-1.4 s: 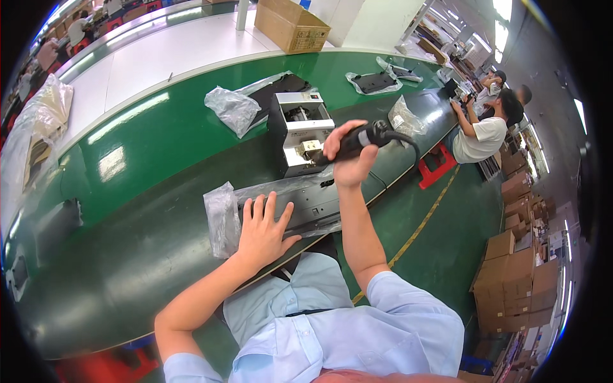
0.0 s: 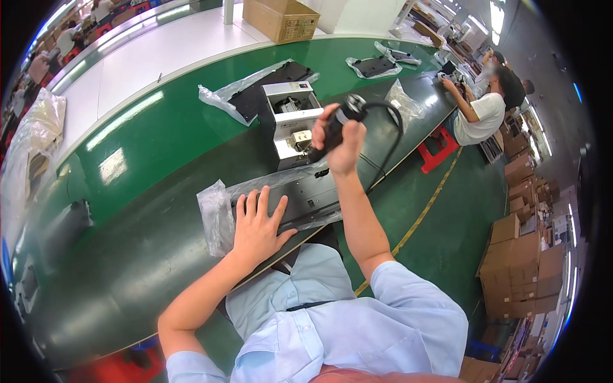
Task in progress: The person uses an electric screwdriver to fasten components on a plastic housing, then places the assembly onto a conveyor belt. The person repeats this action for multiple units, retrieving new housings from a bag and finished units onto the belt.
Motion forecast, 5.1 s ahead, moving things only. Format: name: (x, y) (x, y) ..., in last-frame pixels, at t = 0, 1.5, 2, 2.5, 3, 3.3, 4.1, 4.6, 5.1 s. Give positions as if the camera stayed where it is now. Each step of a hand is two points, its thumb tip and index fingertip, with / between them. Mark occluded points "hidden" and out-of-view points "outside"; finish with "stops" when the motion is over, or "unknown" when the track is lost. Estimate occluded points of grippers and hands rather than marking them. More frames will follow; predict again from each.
black electric screwdriver: (336, 126) (369, 159) (388, 172) (394, 160) (334, 140) (317, 142) (342, 151) (317, 178) (332, 118)
black plastic housing with clear bag: (290, 199) (288, 201) (296, 199) (305, 197) (308, 193) (305, 197) (299, 201) stops
right hand: (357, 124)/(325, 115) (400, 163)/(359, 146) (409, 173)/(378, 163) (420, 171)/(377, 146) (353, 138)/(318, 131) (334, 136)/(304, 137) (370, 152)/(330, 137) (337, 183)/(302, 175) (363, 116)/(330, 107)

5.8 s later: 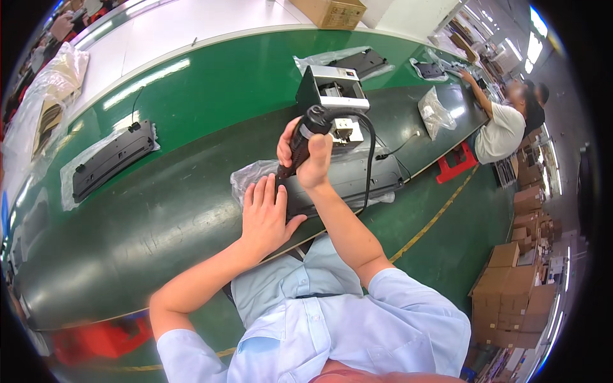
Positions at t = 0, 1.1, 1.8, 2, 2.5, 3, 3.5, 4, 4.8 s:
black electric screwdriver: (302, 141) (347, 185) (341, 186) (399, 171) (370, 192) (358, 193) (357, 200) (356, 198) (350, 193)
black plastic housing with clear bag: (329, 184) (328, 187) (306, 190) (279, 212) (245, 237) (149, 218) (234, 73) (196, 82) (196, 82)
left hand: (300, 218)/(280, 188) (298, 220)/(287, 186) (296, 220)/(290, 183) (276, 221)/(275, 178) (277, 229)/(273, 179) (208, 205)/(186, 169) (257, 93)/(243, 69) (245, 151)/(242, 141) (250, 187)/(246, 185)
right hand: (321, 140)/(286, 136) (380, 199)/(326, 175) (377, 192)/(324, 174) (423, 157)/(391, 152) (372, 173)/(360, 169) (355, 185)/(344, 179) (360, 185)/(347, 188) (356, 183)/(344, 189) (341, 181)/(338, 176)

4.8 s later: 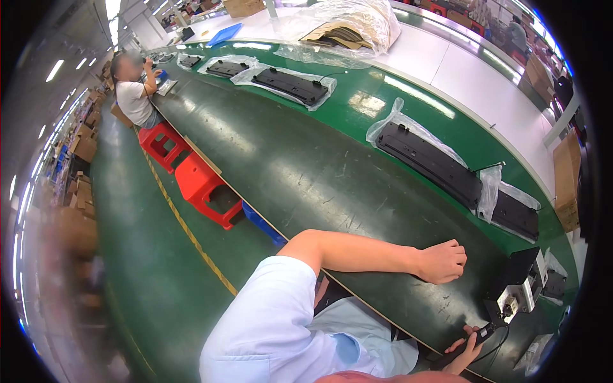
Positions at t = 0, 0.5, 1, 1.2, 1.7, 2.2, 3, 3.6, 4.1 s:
black electric screwdriver: (469, 344) (464, 346) (463, 348) (463, 347) (461, 348) (461, 349) (463, 348) (472, 369) (473, 369)
black plastic housing with clear bag: (290, 86) (290, 86) (290, 86) (290, 86) (290, 86) (354, 101) (405, 236) (447, 312) (460, 314)
left hand: (453, 279)/(452, 275) (452, 274)/(452, 273) (422, 220)/(424, 219) (345, 138)/(338, 134) (326, 107)/(322, 106) (387, 126)/(391, 102) (400, 281)/(440, 244) (430, 341)/(464, 320) (434, 332)/(456, 314)
right hand: (477, 332)/(477, 328) (474, 335)/(474, 330) (473, 336)/(472, 332) (472, 336)/(471, 332) (470, 335)/(469, 332) (471, 336)/(469, 334) (474, 337)/(472, 332) (492, 362)/(489, 353) (495, 365)/(491, 355)

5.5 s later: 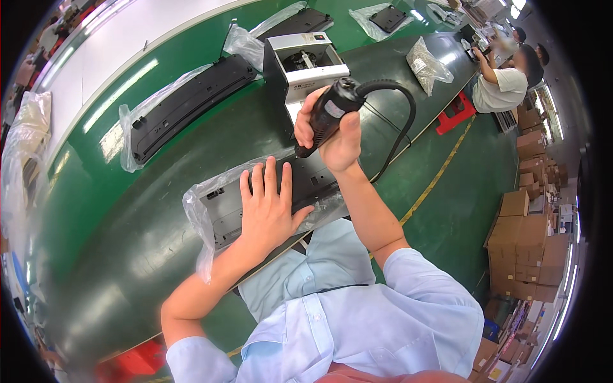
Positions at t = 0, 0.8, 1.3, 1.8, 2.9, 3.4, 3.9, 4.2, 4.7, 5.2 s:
black electric screwdriver: (328, 115) (367, 88) (370, 146) (361, 148) (391, 102) (378, 105) (377, 103) (376, 107) (366, 105) (415, 154)
black plastic housing with clear bag: (273, 196) (284, 188) (281, 194) (280, 194) (284, 193) (284, 193) (285, 192) (283, 195) (286, 194) (289, 192)
right hand: (356, 117)/(304, 108) (404, 103)/(347, 72) (413, 157)/(343, 138) (412, 159)/(343, 143) (438, 115)/(371, 83) (411, 98)/(358, 88) (405, 98)/(362, 92) (404, 105)/(358, 96) (405, 104)/(351, 91) (444, 164)/(397, 138)

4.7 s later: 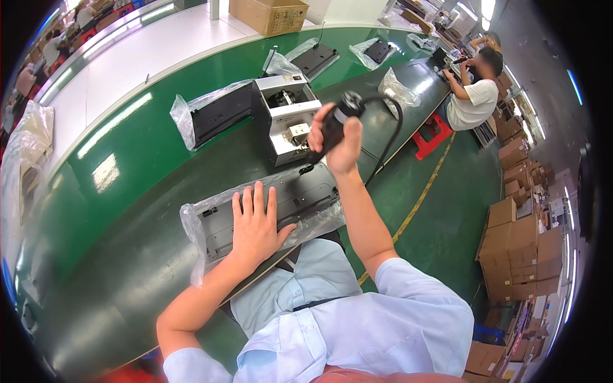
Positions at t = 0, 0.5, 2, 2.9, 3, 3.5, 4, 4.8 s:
black electric screwdriver: (333, 126) (378, 163) (321, 134) (332, 130) (347, 119) (330, 155) (311, 178) (313, 140)
black plastic housing with clear bag: (271, 206) (273, 205) (289, 199) (295, 196) (297, 195) (291, 200) (294, 199) (299, 197)
right hand: (362, 121)/(322, 118) (404, 166)/(363, 153) (346, 131)/(302, 125) (356, 134)/(314, 120) (368, 121)/(325, 105) (358, 156)/(313, 145) (336, 185)/(293, 178) (340, 140)/(294, 129)

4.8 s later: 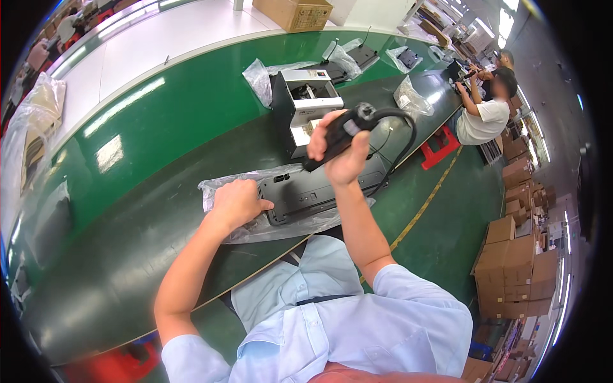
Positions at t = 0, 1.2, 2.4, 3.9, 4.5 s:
black electric screwdriver: (340, 134) (356, 112) (356, 168) (345, 189) (347, 188)
black plastic housing with clear bag: (314, 191) (313, 191) (303, 196) (149, 138) (155, 124)
left hand: (269, 208)/(247, 206) (270, 208)/(248, 207) (260, 213)/(241, 205) (181, 153)/(181, 134) (219, 158)/(222, 154)
right hand: (367, 136)/(321, 122) (381, 109)/(343, 103) (396, 164)/(332, 162) (340, 173)/(331, 178) (343, 170)/(334, 176)

